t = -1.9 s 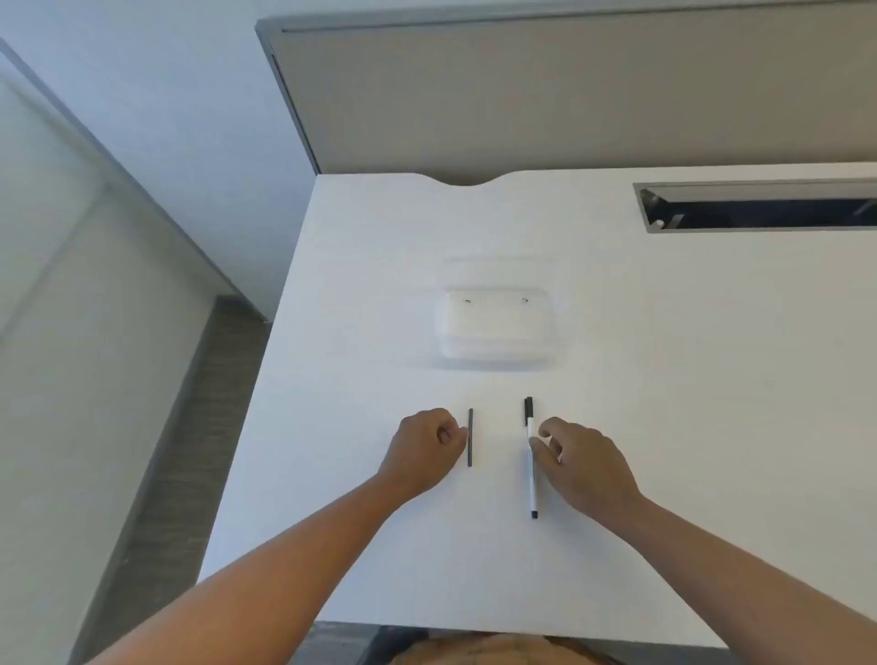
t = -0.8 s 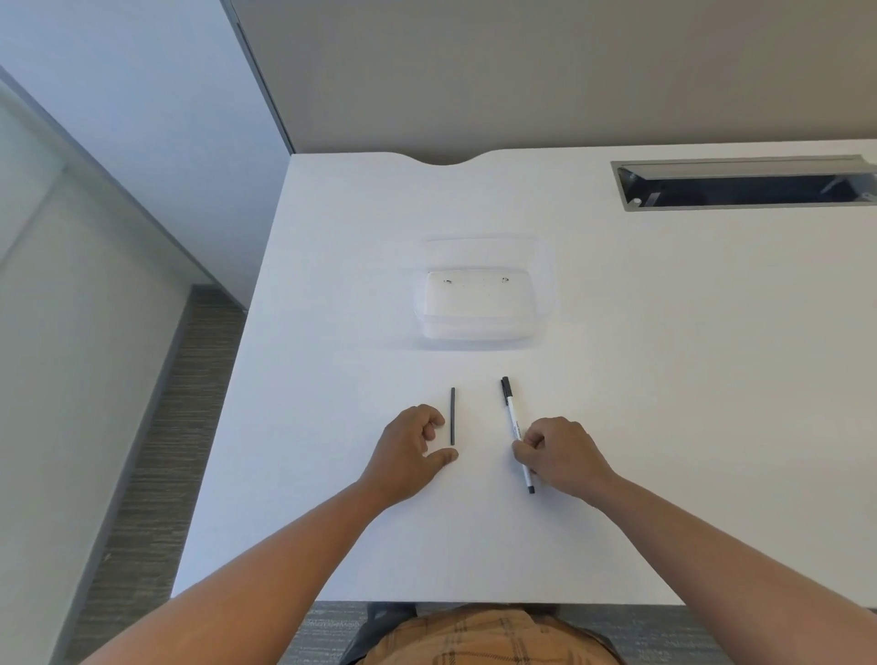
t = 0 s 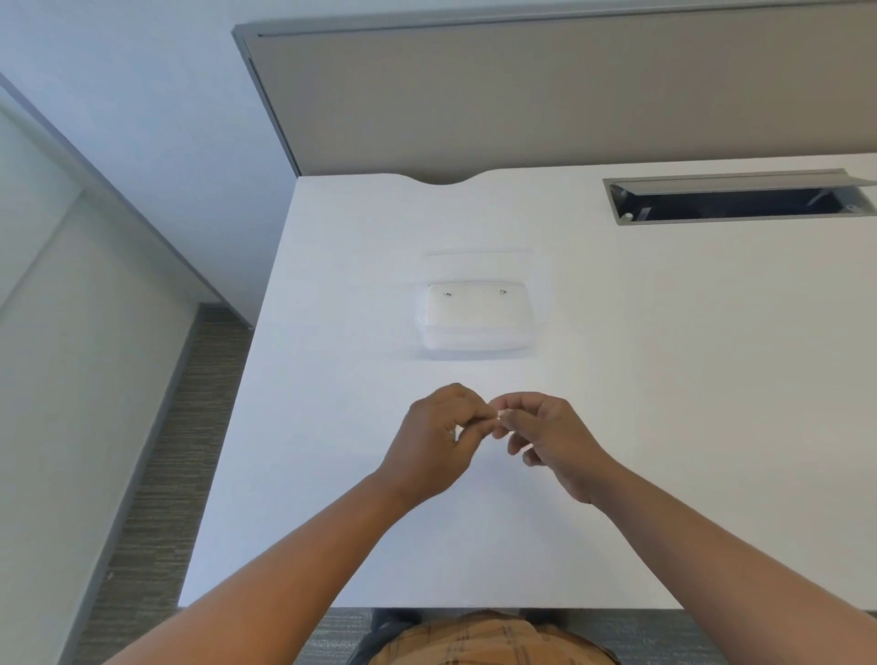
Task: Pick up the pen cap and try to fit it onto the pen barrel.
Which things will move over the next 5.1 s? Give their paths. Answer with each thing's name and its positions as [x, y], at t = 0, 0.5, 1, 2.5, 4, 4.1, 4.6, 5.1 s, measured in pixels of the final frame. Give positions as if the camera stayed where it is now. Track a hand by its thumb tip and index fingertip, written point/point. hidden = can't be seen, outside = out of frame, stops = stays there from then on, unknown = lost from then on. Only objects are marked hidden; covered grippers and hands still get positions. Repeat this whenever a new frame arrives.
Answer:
white pen with black cap: [497, 417] [483, 403] [487, 405] [583, 412] hidden [394, 396] [401, 374] [393, 376]
left hand: [488, 422]/[494, 422] [454, 401]/[468, 397] [459, 403]/[462, 422] [471, 415]/[454, 425] [491, 370]/[501, 381] [496, 373]/[505, 384] [489, 375]/[496, 381] [485, 377]/[490, 385]
right hand: [500, 419]/[490, 413] [484, 408]/[490, 415] [482, 403]/[489, 417] [482, 410]/[500, 427] [504, 347]/[498, 381] [500, 350]/[499, 391] [505, 370]/[509, 399] [500, 378]/[502, 395]

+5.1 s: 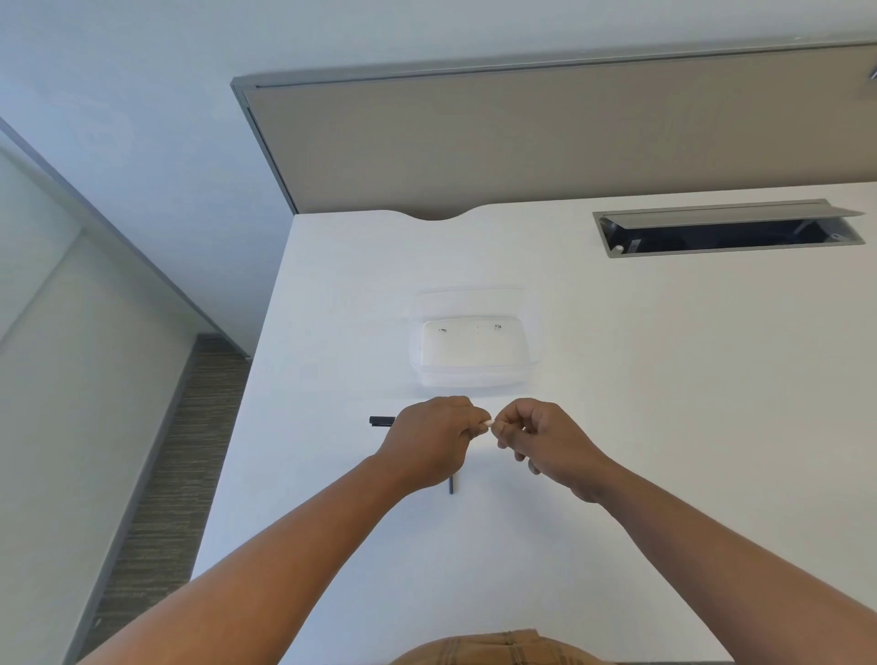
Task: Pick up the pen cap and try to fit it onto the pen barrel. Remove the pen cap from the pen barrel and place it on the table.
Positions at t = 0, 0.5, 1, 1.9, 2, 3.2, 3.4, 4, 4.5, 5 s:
white pen with black cap: [388, 421] [389, 423] [386, 425] [385, 428] [384, 426] [369, 445] [366, 446] [440, 439] [433, 457] [485, 451]
left hand: [480, 420]/[486, 427] [482, 425]/[485, 433] [480, 427]/[483, 438] [480, 428]/[475, 443] [478, 429]/[477, 443] [462, 434]/[453, 445] [460, 432]/[450, 446] [460, 428]/[460, 443] [454, 417]/[467, 409] [457, 418]/[462, 416]
right hand: [495, 421]/[498, 439] [498, 427]/[500, 444] [492, 433]/[497, 437] [500, 435]/[495, 442] [497, 433]/[494, 444] [531, 454]/[534, 460] [527, 449]/[535, 460] [518, 457]/[534, 461] [504, 455]/[515, 448] [470, 473]/[481, 441]

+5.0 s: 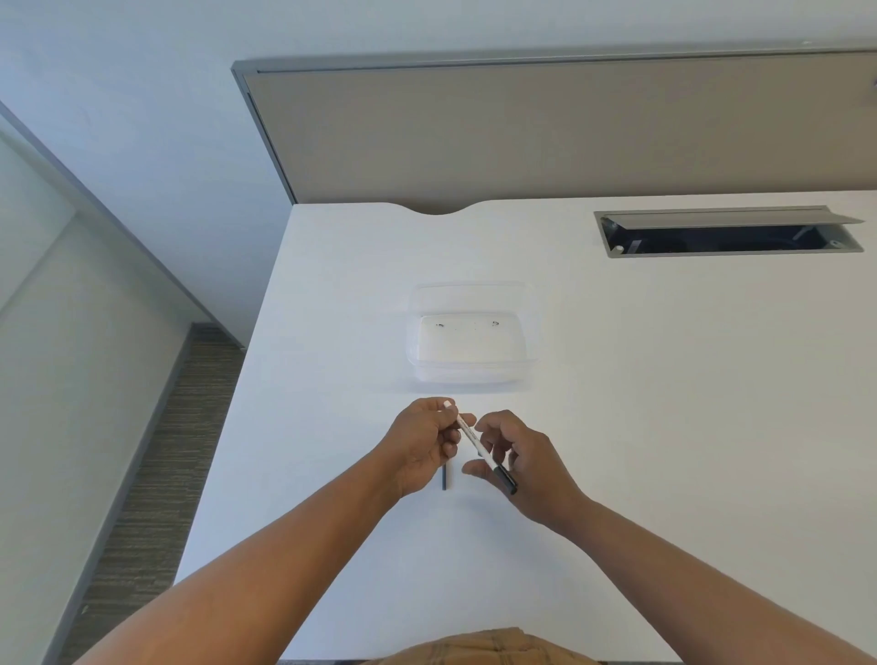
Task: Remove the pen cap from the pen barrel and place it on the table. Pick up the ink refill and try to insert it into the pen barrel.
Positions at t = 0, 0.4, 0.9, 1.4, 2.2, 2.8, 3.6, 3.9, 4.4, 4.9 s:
white pen with black cap: [480, 447] [508, 402] [506, 400] [484, 409] [485, 409] [480, 402] [437, 385] [416, 389] [437, 414] [445, 425]
thin dark ink refill: hidden hidden hidden hidden hidden [464, 431] [474, 437] [478, 434] [487, 429] [495, 424]
left hand: [452, 413]/[457, 411] [463, 422]/[457, 432] [450, 441]/[456, 431] [420, 494]/[430, 415] [422, 492]/[432, 412] [429, 487]/[431, 415] [464, 420]/[464, 416] [464, 418]/[458, 412] [473, 425]/[452, 418] [444, 420]/[453, 424]
right hand: [464, 469]/[476, 438] [495, 408]/[494, 404] [489, 409]/[494, 413] [472, 413]/[489, 424] [471, 407]/[479, 421] [469, 403]/[479, 418] [482, 433]/[470, 409] [470, 431]/[465, 424] [481, 425]/[477, 428] [479, 431]/[475, 417]

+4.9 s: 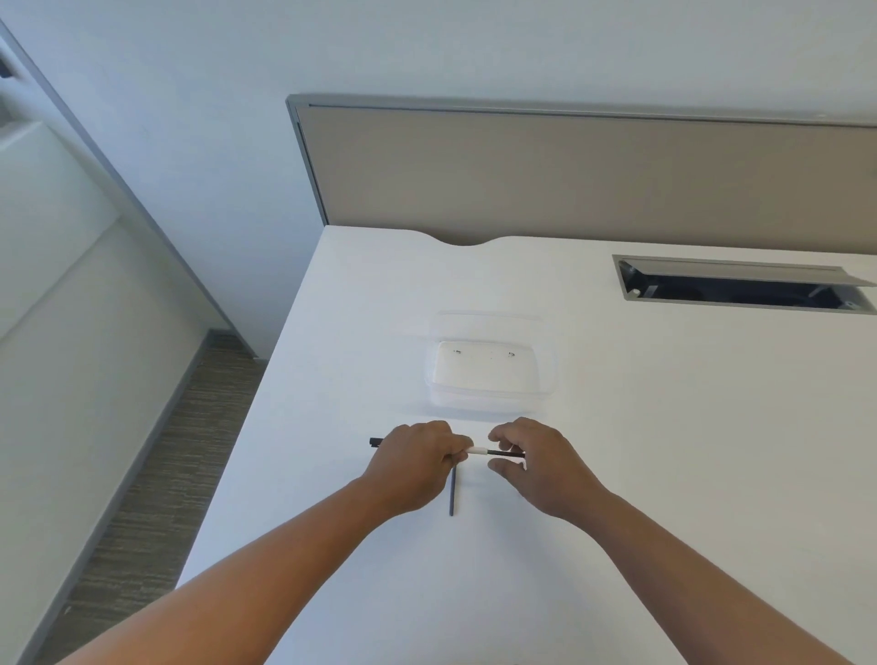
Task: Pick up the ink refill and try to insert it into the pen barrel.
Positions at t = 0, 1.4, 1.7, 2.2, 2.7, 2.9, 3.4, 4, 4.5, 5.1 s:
white pen with black cap: [459, 450] [437, 441] [436, 442] [434, 442] [432, 456] [432, 457] [433, 450] [444, 453] [448, 456] [452, 444]
long dark ink refill: [452, 490] [452, 490] [452, 490] [452, 490] [454, 487] [465, 490] [481, 434] [487, 419] [476, 427] hidden
thin dark ink refill: [506, 454] [480, 382] [479, 405] stops
left hand: [458, 445]/[467, 449] [426, 448]/[437, 456] [426, 447]/[438, 455] [420, 451]/[435, 457] [425, 461]/[438, 461] [425, 464]/[437, 463] [427, 455]/[439, 455] [439, 459]/[449, 454] [444, 464]/[454, 460] [448, 452]/[459, 445]
right hand: [492, 459]/[488, 445] [498, 371]/[486, 377] [496, 368]/[481, 369] [477, 418]/[472, 420] [448, 481]/[472, 488] [464, 489]/[476, 499] [484, 438]/[485, 446] [492, 430]/[489, 426] [475, 448]/[469, 439] [519, 460]/[513, 453]

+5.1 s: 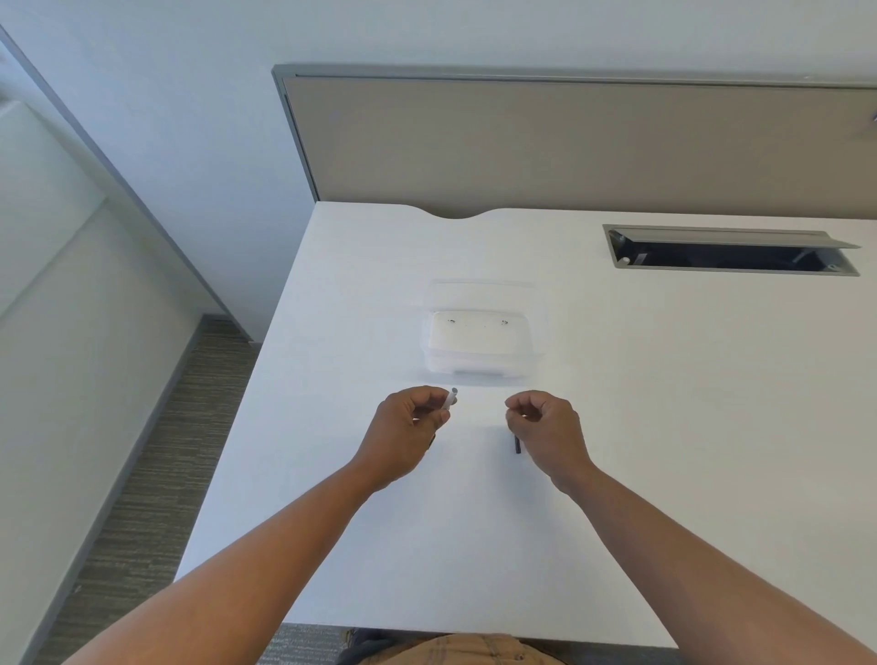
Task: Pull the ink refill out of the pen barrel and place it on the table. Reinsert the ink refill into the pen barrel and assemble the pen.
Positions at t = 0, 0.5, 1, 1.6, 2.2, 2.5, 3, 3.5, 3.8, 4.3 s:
white pen with black cap: [448, 402] [444, 415] [442, 419] [447, 395] [455, 403] [459, 408] [463, 413] [470, 413] [468, 408] [478, 411]
short black pen end plug: [518, 444] [516, 435] [495, 406] [478, 385] [481, 398] [486, 404] [487, 405] [489, 406] [490, 406] hidden
left hand: [444, 410]/[455, 402] [442, 410]/[450, 405] [447, 406]/[453, 402] [437, 400]/[456, 387] [445, 405]/[464, 397] [449, 408]/[465, 407] [455, 411]/[457, 423] [459, 412]/[452, 429] [456, 405]/[456, 423] [467, 406]/[461, 426]
right hand: [513, 417]/[507, 411] [519, 450]/[527, 451] [504, 423]/[508, 425] [494, 388]/[488, 386] [492, 393]/[485, 402] [487, 408]/[481, 402] [481, 407]/[486, 418] [490, 405]/[486, 418] [493, 410]/[485, 406] [492, 399]/[494, 424]

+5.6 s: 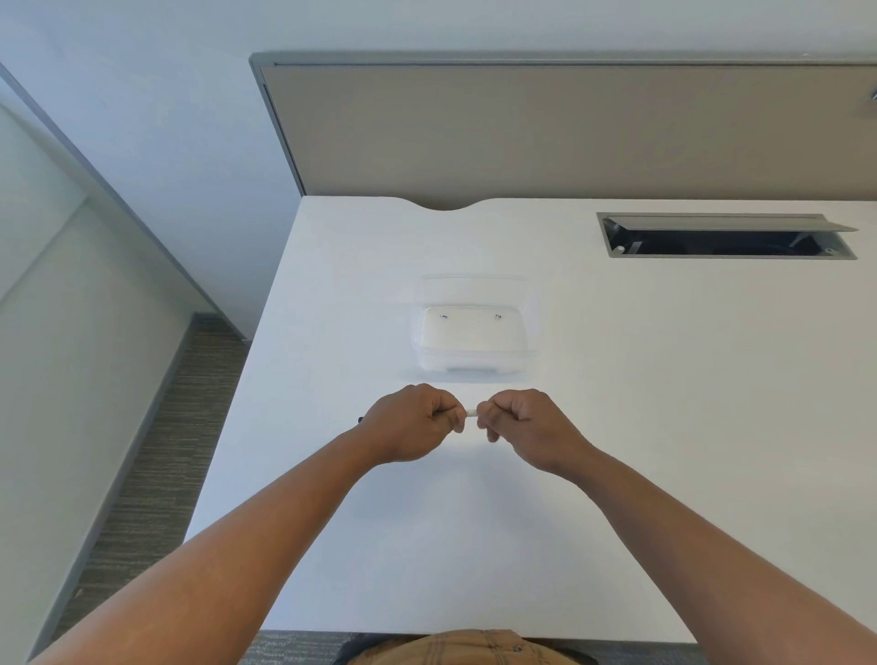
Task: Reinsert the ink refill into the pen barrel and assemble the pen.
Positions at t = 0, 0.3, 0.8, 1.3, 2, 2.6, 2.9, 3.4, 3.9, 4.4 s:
white pen with black cap: [470, 413] [463, 408] [467, 406] [470, 410] [477, 407] [476, 400] [481, 407] [488, 410] [481, 414] [473, 405]
left hand: [453, 410]/[456, 434] [452, 405]/[456, 430] [457, 403]/[460, 429] [457, 408]/[461, 433] [470, 404]/[471, 432] [468, 399]/[468, 426] [468, 402]/[471, 428] [472, 406]/[476, 432] [477, 417]/[467, 437] [420, 406]/[437, 395]
right hand: [481, 410]/[482, 431] [486, 408]/[483, 413] [487, 409]/[482, 405] [484, 407]/[486, 418] [493, 407]/[487, 410] [497, 400]/[489, 406] [499, 403]/[503, 424] [501, 398]/[513, 429] [502, 397]/[505, 429] [524, 394]/[522, 420]

